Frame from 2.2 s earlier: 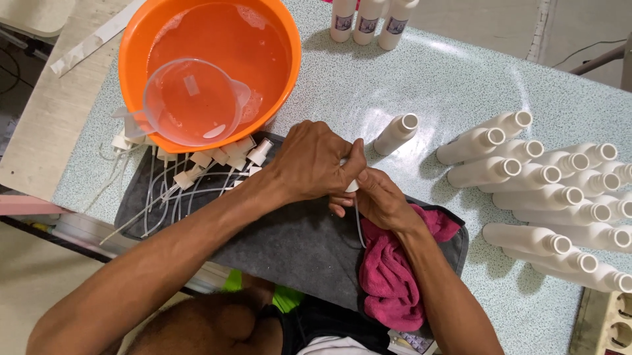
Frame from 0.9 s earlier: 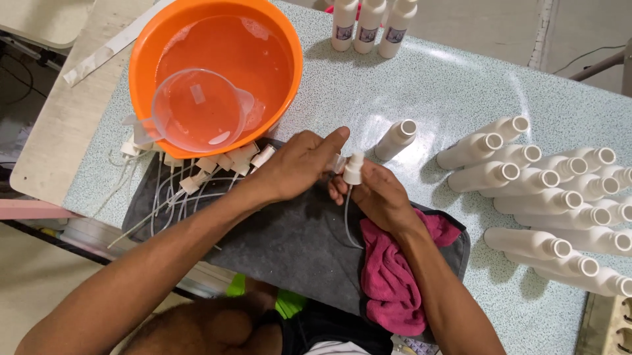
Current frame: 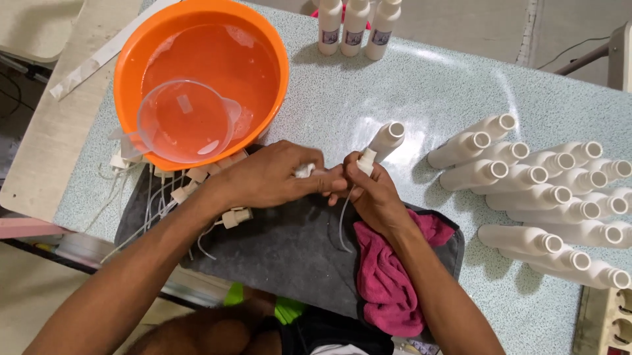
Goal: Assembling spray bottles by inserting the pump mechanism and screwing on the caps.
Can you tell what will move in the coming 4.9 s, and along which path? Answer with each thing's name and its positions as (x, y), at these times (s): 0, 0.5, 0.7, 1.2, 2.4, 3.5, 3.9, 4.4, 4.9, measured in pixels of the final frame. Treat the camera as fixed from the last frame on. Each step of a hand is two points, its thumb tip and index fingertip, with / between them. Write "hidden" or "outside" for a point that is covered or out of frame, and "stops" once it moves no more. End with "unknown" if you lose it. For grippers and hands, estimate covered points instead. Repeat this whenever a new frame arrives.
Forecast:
white spray pump with dip tube: (365, 165) (364, 169) (367, 169) (370, 173) (367, 171) (376, 175) (376, 176) (378, 173) (373, 177)
small clear plastic cap: (325, 178) (328, 184) (330, 186) (332, 185) (336, 186) (341, 184) (343, 184) (345, 178) (338, 185)
crumpled white tissue: (305, 171) (319, 173) (315, 147) (309, 153) (306, 175) (313, 178) (318, 180) stops
left hand: (340, 181)/(314, 188) (348, 195)/(321, 186) (312, 170)/(323, 141) (312, 161)/(326, 146) (307, 170)/(313, 166) (321, 178)/(324, 172) (325, 180)/(329, 174) (328, 186)/(335, 174) (320, 182)/(327, 164)
right hand: (348, 165)/(349, 173) (334, 187)/(351, 175) (336, 188)/(354, 175) (335, 190)/(358, 181) (326, 196)/(355, 179) (330, 195)/(365, 186) (328, 195)/(363, 186) (331, 188)/(365, 184) (326, 198)/(361, 190)

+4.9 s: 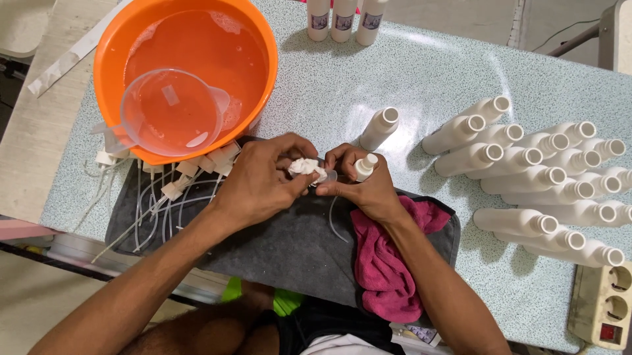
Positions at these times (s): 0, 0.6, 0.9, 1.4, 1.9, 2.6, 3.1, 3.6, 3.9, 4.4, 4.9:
crumpled white tissue: (307, 169) (313, 166) (316, 166) (319, 172) (314, 166) (313, 171) (318, 171) (326, 175) (320, 167) (319, 174) (330, 175)
left hand: (309, 175)/(316, 156) (310, 171)/(315, 160) (316, 175)/(316, 171) (313, 167)/(318, 163) (310, 171)/(312, 155) (306, 172)/(309, 167) (313, 172)/(316, 166) (321, 170)/(324, 171) (308, 162)/(310, 160) (311, 176)/(316, 175) (317, 181)/(320, 181)
right hand: (316, 191)/(353, 181) (320, 184)/(355, 176) (319, 184)/(355, 178) (321, 178)/(357, 176) (319, 182)/(355, 179) (316, 183)/(349, 187) (327, 164)/(354, 181) (335, 155)/(347, 177) (328, 167)/(356, 174) (324, 165)/(351, 181) (342, 148)/(347, 172)

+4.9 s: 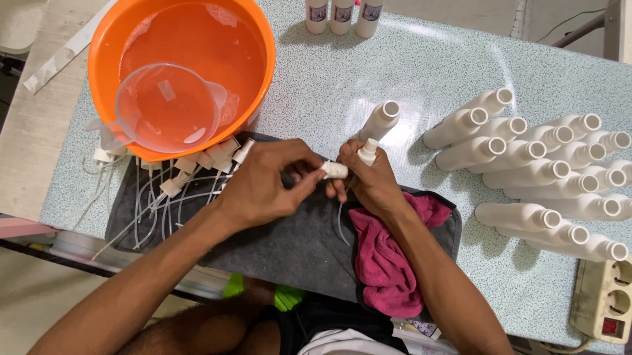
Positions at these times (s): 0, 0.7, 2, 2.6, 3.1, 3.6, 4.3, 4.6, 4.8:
small clear plastic cap: (339, 172) (327, 162) (329, 164) (328, 157) (327, 164) (334, 174) (324, 166) (329, 171) (332, 160)
crumpled white tissue: (330, 170) (319, 162) (321, 164) (320, 157) (318, 164) (328, 173) (318, 165) (323, 167) (309, 142)
left hand: (317, 176)/(320, 176) (312, 170)/(313, 168) (312, 171)/(313, 166) (309, 162)/(310, 161) (308, 168)/(313, 167) (305, 176)/(324, 175) (313, 164)/(314, 168) (302, 169)/(315, 172) (292, 142)/(294, 144)
right hand: (342, 142)/(347, 167) (324, 166)/(357, 171) (322, 167)/(353, 174) (322, 167)/(350, 169) (322, 167)/(355, 178) (327, 152)/(343, 173) (327, 158)/(352, 171) (328, 155)/(346, 171) (336, 145)/(347, 162)

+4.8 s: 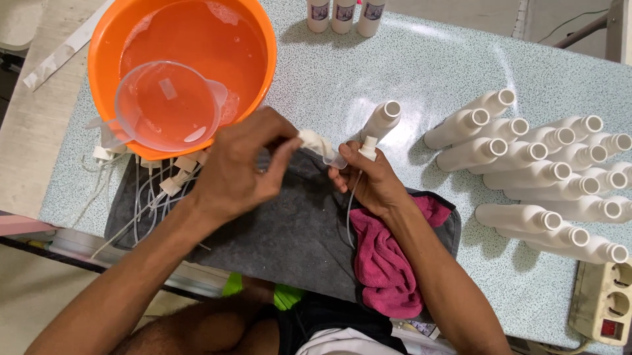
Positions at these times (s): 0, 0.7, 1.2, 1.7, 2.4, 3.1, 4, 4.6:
white spray pump with dip tube: (367, 151) (369, 154) (372, 155) (373, 157) (369, 167) (362, 172) (346, 184) (363, 175)
small clear plastic cap: (336, 161) (333, 155) (334, 153) (330, 154) (327, 158) (325, 155) (319, 156) (325, 159)
crumpled white tissue: (314, 143) (314, 171) (308, 165) (315, 152) (312, 155) (311, 155) (311, 157) (321, 160)
left hand: (298, 143)/(299, 145) (308, 163)/(319, 166) (309, 171)/(305, 162) (318, 161)/(317, 151) (322, 157)/(322, 150) (322, 160)/(317, 145) (323, 170)/(321, 148) (324, 156)/(326, 148)
right hand: (340, 146)/(351, 163) (335, 160)/(359, 165) (334, 161)/(360, 163) (326, 163)/(359, 167) (317, 164)/(351, 177) (314, 168)/(345, 180) (321, 171)/(341, 185) (319, 166)/(351, 182)

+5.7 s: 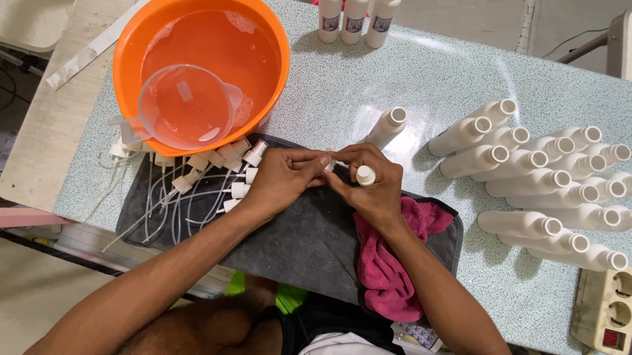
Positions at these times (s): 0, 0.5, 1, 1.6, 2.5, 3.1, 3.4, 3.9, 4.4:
white spray pump with dip tube: (365, 177) (355, 177) (358, 178) (358, 174) (355, 176) (359, 173) (375, 167) (376, 163) (370, 163)
crumpled white tissue: (327, 165) (318, 170) (318, 167) (318, 163) (326, 159) (331, 156) (316, 165) (295, 172) (301, 177)
left hand: (328, 159)/(332, 152) (333, 173)/(326, 156) (327, 163)/(329, 154) (329, 164)/(329, 154) (325, 172)/(332, 163) (312, 173)/(332, 162) (297, 164)/(318, 160) (322, 170)/(319, 161) (328, 177)/(331, 157)
right hand: (325, 170)/(353, 183) (330, 169)/(347, 183) (324, 175)/(347, 181) (319, 174)/(346, 179) (322, 177)/(345, 179) (320, 175)/(341, 174) (322, 169)/(357, 178) (332, 163)/(363, 171) (332, 169)/(359, 173)

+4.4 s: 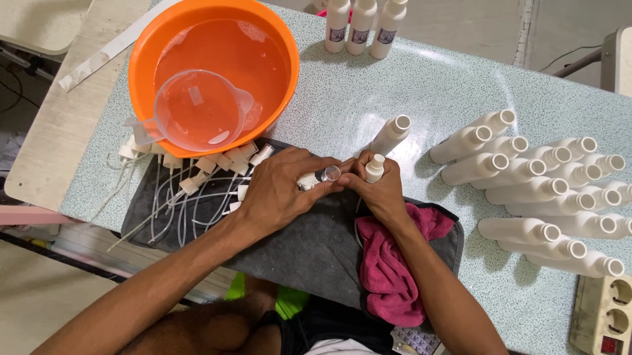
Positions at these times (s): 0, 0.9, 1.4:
small clear plastic cap: (331, 174) (317, 207) (325, 209)
crumpled white tissue: (308, 181) (302, 207) (322, 176)
left hand: (335, 183)/(337, 163) (316, 217)/(321, 193) (312, 180)/(330, 167)
right hand: (337, 175)/(363, 180) (348, 151)/(353, 174) (342, 163)/(345, 179)

